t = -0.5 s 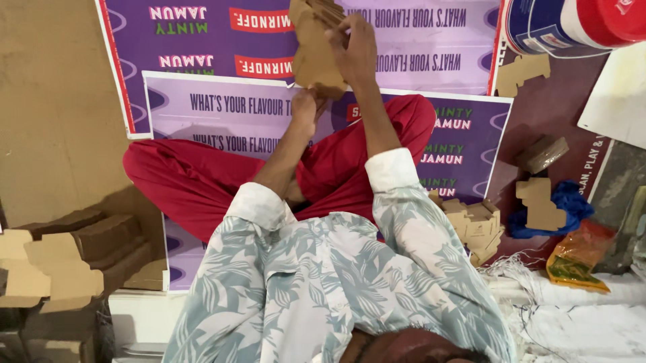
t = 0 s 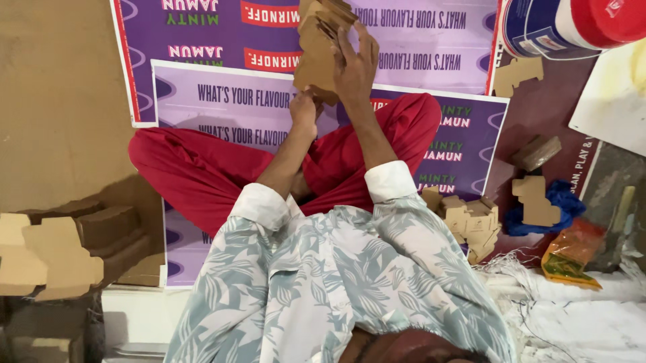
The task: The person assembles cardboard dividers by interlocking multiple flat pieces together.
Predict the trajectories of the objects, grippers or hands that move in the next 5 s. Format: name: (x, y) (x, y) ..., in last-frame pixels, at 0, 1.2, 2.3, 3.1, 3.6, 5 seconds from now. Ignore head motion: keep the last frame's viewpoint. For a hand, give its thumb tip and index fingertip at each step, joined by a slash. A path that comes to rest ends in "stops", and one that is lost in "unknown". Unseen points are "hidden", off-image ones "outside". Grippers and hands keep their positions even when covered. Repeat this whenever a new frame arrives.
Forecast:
bunch of flat brown cardboard cutouts: (318, 63) (266, 102) (269, 90) (270, 95) (271, 105) (206, 71)
left hand: (309, 79)/(317, 82) (253, 110)/(224, 74) (247, 89)/(261, 100) (272, 83)/(273, 79) (269, 95)/(269, 100) (181, 54)/(185, 65)
right hand: (333, 45)/(341, 25) (279, 100)/(279, 76) (290, 69)/(296, 93) (280, 101)/(283, 88) unknown

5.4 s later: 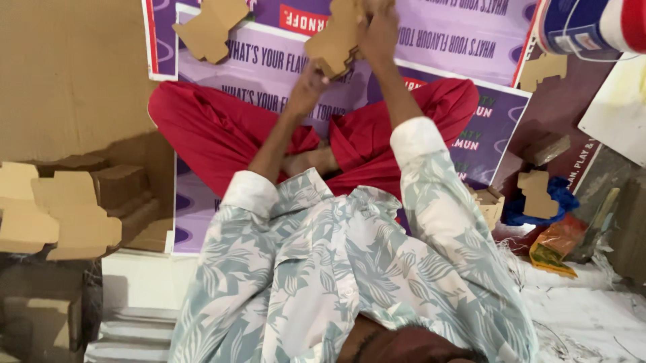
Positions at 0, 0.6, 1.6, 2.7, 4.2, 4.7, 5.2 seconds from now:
bunch of flat brown cardboard cutouts: (333, 42) (299, 68) (294, 58) (295, 66) (184, 20) stops
left hand: (329, 69)/(321, 42) (278, 58)/(281, 39) (271, 45)/(267, 38) (299, 49)/(295, 64) (191, 18)/outside (238, 29)/(217, 15) (343, 64)/(334, 38)

